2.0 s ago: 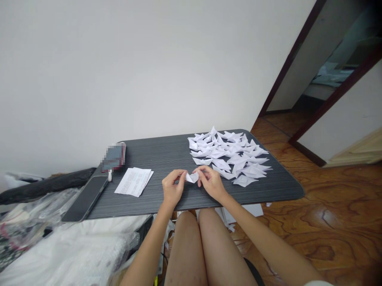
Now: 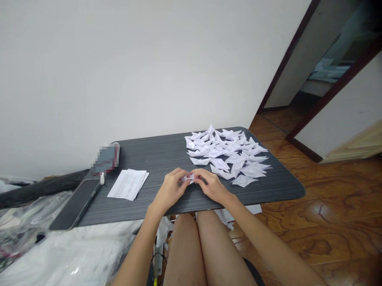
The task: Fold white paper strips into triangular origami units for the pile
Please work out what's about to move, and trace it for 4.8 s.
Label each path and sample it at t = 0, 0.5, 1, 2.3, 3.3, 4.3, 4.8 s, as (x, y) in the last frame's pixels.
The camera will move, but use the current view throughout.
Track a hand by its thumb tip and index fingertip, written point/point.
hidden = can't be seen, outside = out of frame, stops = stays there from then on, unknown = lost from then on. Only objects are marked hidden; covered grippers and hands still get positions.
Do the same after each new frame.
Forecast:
left hand: (189, 181)/(192, 178) (185, 185)/(188, 184) (184, 185)/(184, 180) (184, 185)/(188, 179) (186, 186)/(190, 183) (188, 185)/(183, 172) (186, 185)/(185, 181)

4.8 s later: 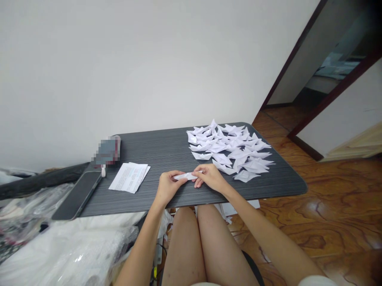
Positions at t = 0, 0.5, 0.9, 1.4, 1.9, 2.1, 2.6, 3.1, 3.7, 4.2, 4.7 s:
white folded paper boat: (188, 176) (191, 177) (191, 178) (191, 177) (189, 178) (188, 180) (204, 170) (217, 169) stops
white paper sheet: (129, 177) (129, 177) (129, 177) (129, 177) (129, 177) (129, 177) (129, 177) (129, 177) (129, 177) (129, 178) (118, 173)
left hand: (188, 179)/(186, 175) (189, 174)/(191, 177) (193, 180)/(193, 182) (177, 174)/(178, 181) (179, 181)/(179, 182) (180, 181)/(181, 182) (194, 171)/(194, 175) (199, 168)/(199, 163) (138, 189)/(132, 182) (133, 189)/(131, 186) (117, 179)/(119, 178)
right hand: (192, 174)/(193, 176) (194, 175)/(194, 180) (194, 179)/(194, 181) (197, 174)/(200, 182) (201, 174)/(198, 177) (200, 178)/(196, 180) (219, 188)/(212, 187) (230, 188)/(224, 191) (228, 201)/(223, 205) (228, 200)/(223, 204) (228, 198)/(222, 202)

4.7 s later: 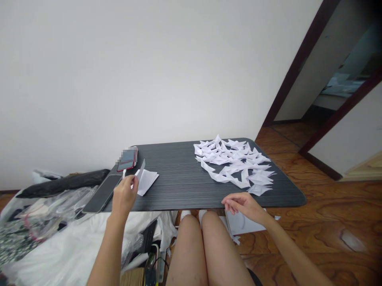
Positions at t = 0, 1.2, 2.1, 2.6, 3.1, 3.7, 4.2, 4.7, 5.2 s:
white paper sheet: (139, 174) (196, 170) (199, 174) (191, 196) (158, 184) (194, 181) (196, 181) (196, 183) (201, 180)
white paper sheet: hidden (193, 171) (192, 172) (189, 174) (145, 172) (143, 180) stops
left hand: (139, 179)/(139, 178) (195, 181)/(196, 181) (193, 180)/(195, 178) (181, 180)/(182, 181) (144, 178)/(143, 178) (182, 171)/(183, 171) (186, 187)/(185, 176) (196, 187)/(198, 185) (199, 179)/(202, 176)
right hand: (226, 200)/(222, 204) (198, 183)/(195, 177) (200, 181)/(197, 179) (201, 179)/(198, 176) (204, 176)/(199, 172) (200, 179)/(197, 179) (201, 186)/(198, 177) (202, 182)/(199, 178) (203, 175)/(201, 178)

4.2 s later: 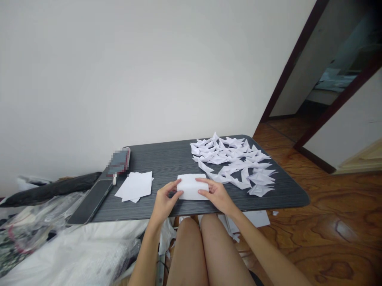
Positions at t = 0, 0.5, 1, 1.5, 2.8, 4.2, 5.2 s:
white paper sheet: (193, 187) (194, 190) (199, 186) (197, 191) (196, 193) (205, 185) (198, 197)
left hand: (182, 192)/(182, 180) (194, 193)/(195, 190) (197, 182)/(200, 179) (196, 183)/(198, 182) (195, 184)/(197, 186) (200, 193)/(197, 197) (190, 191)/(192, 190)
right hand: (198, 191)/(195, 180) (199, 187)/(197, 181) (201, 179)/(199, 182) (200, 181)/(204, 190) (200, 181)/(203, 195) (211, 172)/(216, 186) (200, 190)/(194, 190)

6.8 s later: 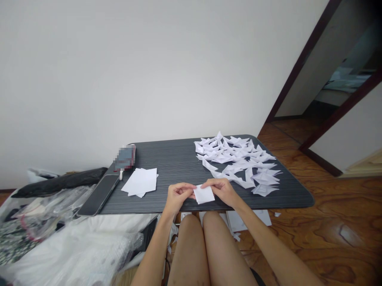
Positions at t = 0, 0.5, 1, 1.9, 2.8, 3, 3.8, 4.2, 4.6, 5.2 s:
white paper sheet: (204, 194) (205, 195) (206, 196) (203, 187) (205, 178) (204, 180) (201, 182) (204, 183) (205, 184) (207, 189)
left hand: (194, 189)/(196, 189) (194, 189)/(196, 189) (198, 190)/(197, 190) (199, 181)/(201, 189) (196, 178)/(197, 171) (199, 181)/(199, 173) (197, 182)/(198, 182) (198, 183)/(198, 182) (198, 183)/(199, 182) (199, 188)/(206, 184)
right hand: (206, 187)/(201, 190) (207, 188)/(201, 191) (208, 185)/(203, 191) (204, 178)/(201, 183) (205, 171)/(203, 175) (204, 172)/(202, 176) (204, 184)/(201, 179) (206, 177)/(207, 179) (205, 178)/(209, 177) (205, 181)/(204, 181)

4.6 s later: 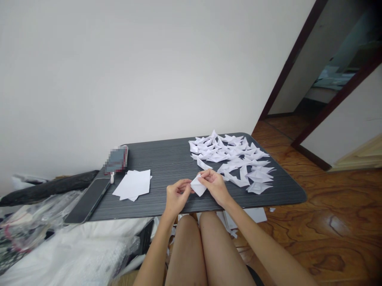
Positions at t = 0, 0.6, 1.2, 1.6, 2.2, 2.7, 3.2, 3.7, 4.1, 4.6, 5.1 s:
white paper sheet: (199, 185) (201, 190) (199, 186) (199, 187) (201, 191) (200, 193) (200, 194) (200, 189) (198, 189) (195, 186) (192, 188)
left hand: (191, 185)/(193, 183) (193, 190)/(201, 185) (196, 188)/(197, 192) (192, 185)/(195, 185) (191, 185)/(195, 188) (195, 190)/(197, 194) (196, 190)/(196, 202) (196, 189)/(199, 185) (201, 196)/(200, 186) (198, 192)/(191, 188) (191, 187)/(187, 184)
right hand: (198, 179)/(203, 178) (199, 182)/(198, 181) (198, 187)/(199, 193) (200, 186)/(193, 188) (204, 191)/(197, 192) (202, 188)/(199, 190) (201, 186)/(198, 191) (202, 182)/(202, 185) (199, 179)/(198, 182) (198, 184)/(198, 182) (196, 189)/(198, 190)

